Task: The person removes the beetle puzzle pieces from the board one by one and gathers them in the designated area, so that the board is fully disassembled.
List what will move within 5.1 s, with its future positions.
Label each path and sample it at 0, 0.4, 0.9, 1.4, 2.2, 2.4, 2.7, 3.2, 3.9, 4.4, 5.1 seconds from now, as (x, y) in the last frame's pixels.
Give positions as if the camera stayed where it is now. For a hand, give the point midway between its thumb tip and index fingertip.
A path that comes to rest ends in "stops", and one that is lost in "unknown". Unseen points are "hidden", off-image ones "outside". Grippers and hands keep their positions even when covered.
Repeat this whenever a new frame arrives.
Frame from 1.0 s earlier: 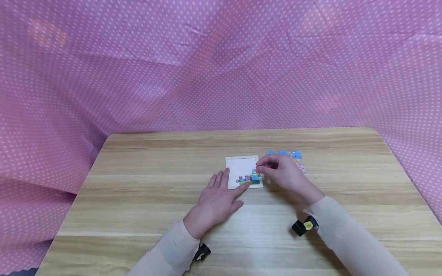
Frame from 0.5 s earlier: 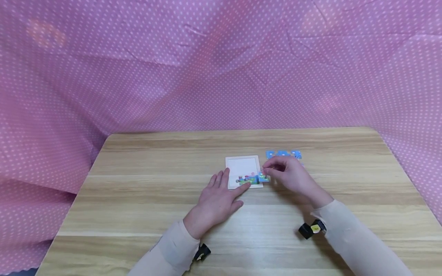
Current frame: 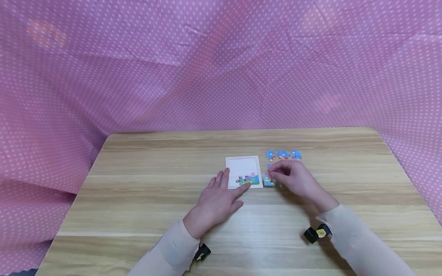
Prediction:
right hand: (266, 174) (269, 177) (270, 179) (271, 177) (267, 176) (263, 175) (254, 174) (241, 175) (237, 178) stops

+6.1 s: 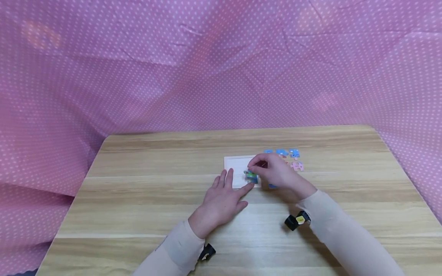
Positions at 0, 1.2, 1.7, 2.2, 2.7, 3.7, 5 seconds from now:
green and purple puzzle piece: (250, 175) (273, 178) (282, 181) (286, 181) (286, 181) hidden hidden
right hand: (246, 169) (268, 172) (278, 175) (281, 177) (281, 176) (265, 173) (247, 175)

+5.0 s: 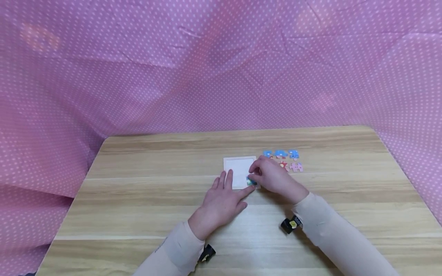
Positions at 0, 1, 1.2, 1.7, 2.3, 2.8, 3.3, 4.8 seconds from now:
blue-green puzzle piece with pink tab: (251, 181) (251, 181) (251, 180) (252, 181) (264, 179) (280, 179) (294, 180) (301, 181)
right hand: (247, 176) (248, 176) (248, 175) (249, 175) (260, 174) (275, 174) (291, 174) (297, 174)

